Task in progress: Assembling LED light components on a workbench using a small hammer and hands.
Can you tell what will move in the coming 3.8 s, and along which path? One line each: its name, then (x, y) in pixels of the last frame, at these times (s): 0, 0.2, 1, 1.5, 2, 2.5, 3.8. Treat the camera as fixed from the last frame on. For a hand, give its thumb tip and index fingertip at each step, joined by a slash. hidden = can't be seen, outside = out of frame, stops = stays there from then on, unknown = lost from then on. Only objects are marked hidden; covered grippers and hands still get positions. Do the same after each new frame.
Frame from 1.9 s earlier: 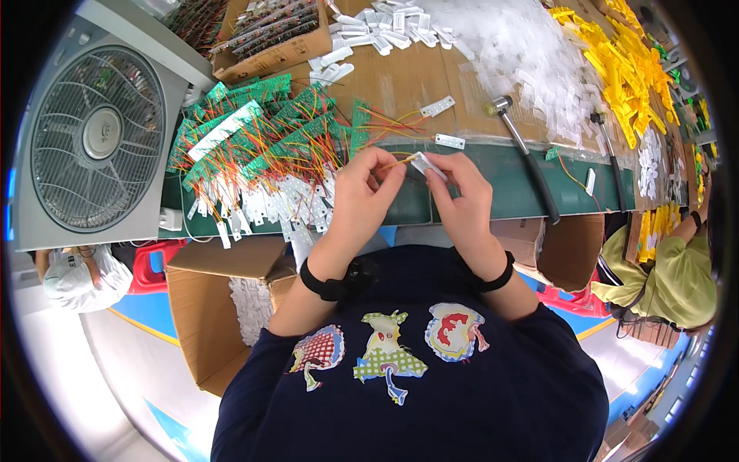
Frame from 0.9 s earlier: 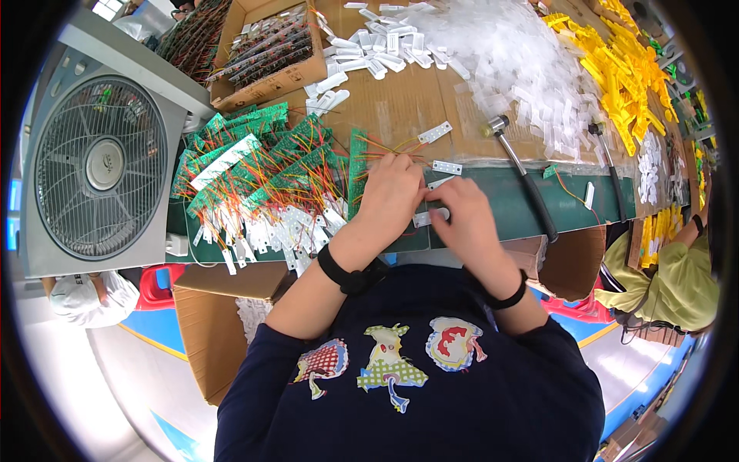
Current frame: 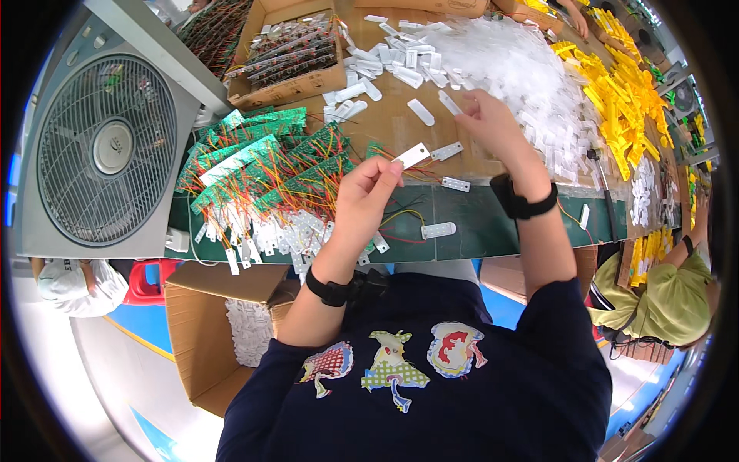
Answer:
white wired LED module: (411, 156) (413, 171) (432, 207) (431, 205) (428, 194) (423, 191) (438, 216)
white plastic housing: (449, 103) (495, 142) (436, 209) (432, 207) (429, 196) (424, 192) (439, 216)
left hand: (397, 164)/(398, 185) (395, 175)/(395, 193) (414, 206)/(393, 227) (412, 209)/(399, 214) (406, 206)/(398, 198) (404, 204)/(394, 202) (425, 184)/(422, 174)
right hand: (458, 116)/(460, 104) (486, 156)/(480, 140) (417, 221)/(413, 193) (429, 207)/(424, 193) (431, 199)/(434, 187) (429, 194)/(428, 184) (440, 215)/(436, 207)

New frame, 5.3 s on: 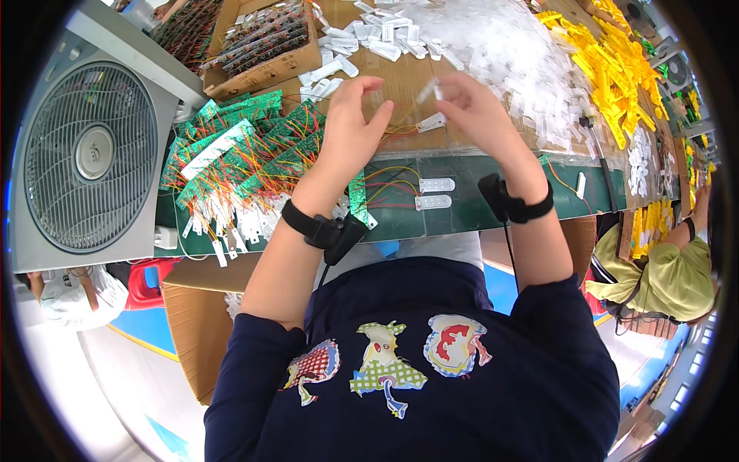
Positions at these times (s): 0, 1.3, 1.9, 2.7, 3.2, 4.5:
white wired LED module: hidden (431, 149) (425, 140) (429, 148) (428, 150) (416, 160)
white plastic housing: (428, 90) (440, 137) (432, 151) (432, 150) (430, 150) (418, 160)
left hand: (386, 94)/(381, 89) (413, 140)/(407, 143) (410, 139)/(390, 149) (412, 147)/(389, 153) (408, 149)/(391, 153) (399, 151)/(392, 147)
right hand: (436, 107)/(435, 87) (435, 151)/(428, 133) (445, 139)/(419, 130) (430, 152)/(425, 139) (428, 153)/(425, 142) (421, 159)/(415, 148)

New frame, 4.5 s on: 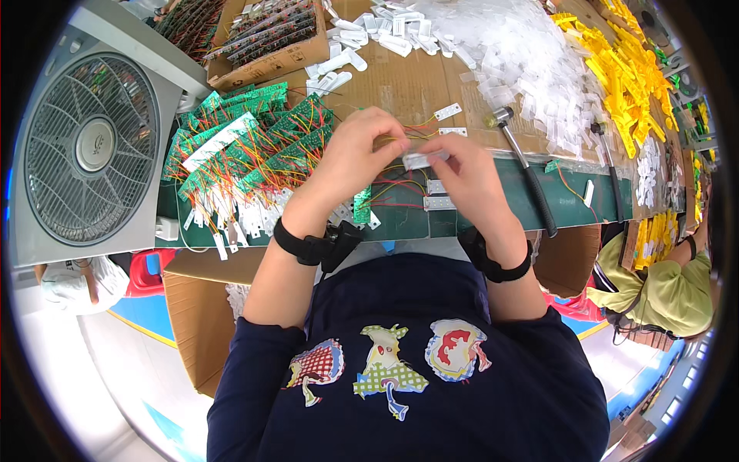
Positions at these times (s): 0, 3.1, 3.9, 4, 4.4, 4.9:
white wired LED module: (423, 159) (448, 165) stops
white wired LED module: (448, 111) (448, 111) (449, 112) (451, 111) (435, 86) (424, 88)
white plastic housing: (425, 159) (449, 165) stops
left hand: (405, 150)/(398, 145) outside/(140, 400) (436, 132)/(434, 128) (437, 136)/(434, 131) (422, 97)/(414, 96) (408, 91)/(405, 87)

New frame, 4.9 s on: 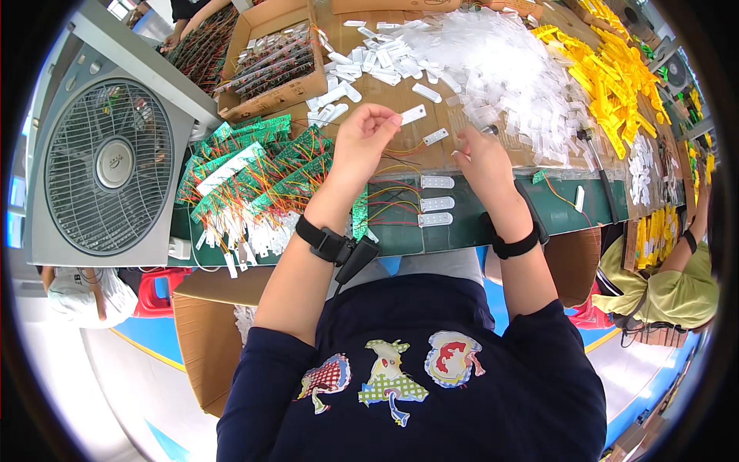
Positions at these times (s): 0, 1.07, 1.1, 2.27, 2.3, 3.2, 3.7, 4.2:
white wired LED module: (411, 114) (434, 151) (435, 151) (422, 142) (425, 140) (438, 165) (445, 165) (445, 165)
white wired LED module: (435, 136) (435, 136) (435, 136) hidden hidden (435, 147) (424, 96) (439, 114)
white plastic housing: (426, 92) (426, 92) (426, 92) (426, 92) (426, 92) (426, 92) (421, 91) (443, 115)
left hand: (397, 118)/(395, 115) (419, 146)/(410, 137) (419, 147)/(410, 138) (417, 151)/(405, 149) (416, 150)/(404, 149) (429, 151)/(420, 147) (410, 103)/(407, 110) (429, 120)/(416, 123)
right hand: (462, 152)/(461, 144) (449, 143)/(437, 140) (449, 143)/(437, 140) (434, 140)/(430, 134) (434, 139)/(431, 134) (446, 157)/(448, 158) (424, 97)/(427, 83) (446, 120)/(436, 106)

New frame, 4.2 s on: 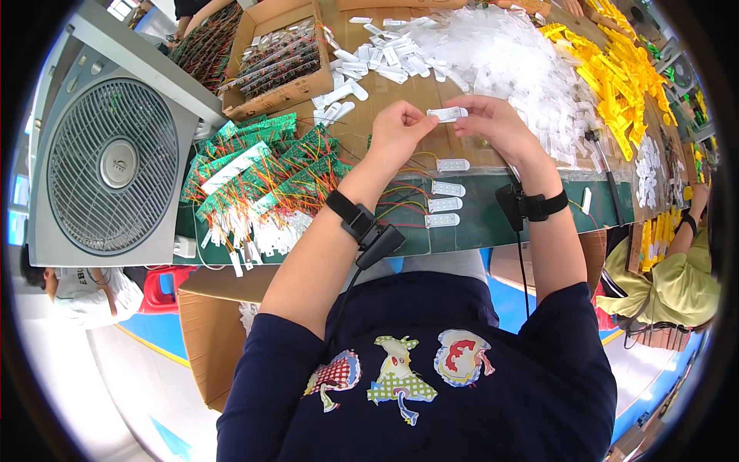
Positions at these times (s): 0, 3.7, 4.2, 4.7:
white wired LED module: (447, 113) (423, 172) stops
white plastic housing: (450, 114) (424, 172) stops
left hand: (436, 119)/(423, 122) outside outside/(117, 422) (358, 297)/(379, 240)

